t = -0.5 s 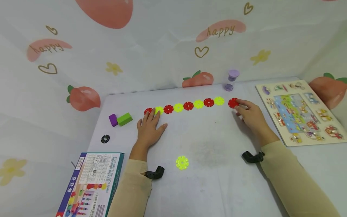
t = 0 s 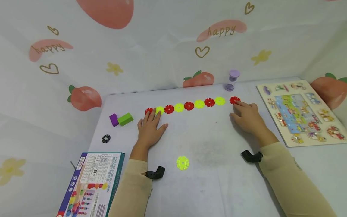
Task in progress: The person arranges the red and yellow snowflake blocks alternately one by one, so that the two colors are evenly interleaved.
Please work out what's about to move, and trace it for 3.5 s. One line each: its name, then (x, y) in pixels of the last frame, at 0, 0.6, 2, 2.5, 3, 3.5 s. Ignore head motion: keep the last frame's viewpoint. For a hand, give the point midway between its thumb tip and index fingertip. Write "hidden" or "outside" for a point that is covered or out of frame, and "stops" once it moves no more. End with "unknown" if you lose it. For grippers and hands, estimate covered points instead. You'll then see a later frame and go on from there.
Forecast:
yellow snowflake block: (183, 163) (183, 163) (191, 156) (244, 97) (247, 97) (241, 98)
right hand: (232, 109) (227, 110) (190, 154) (241, 98) (243, 103) (237, 107)

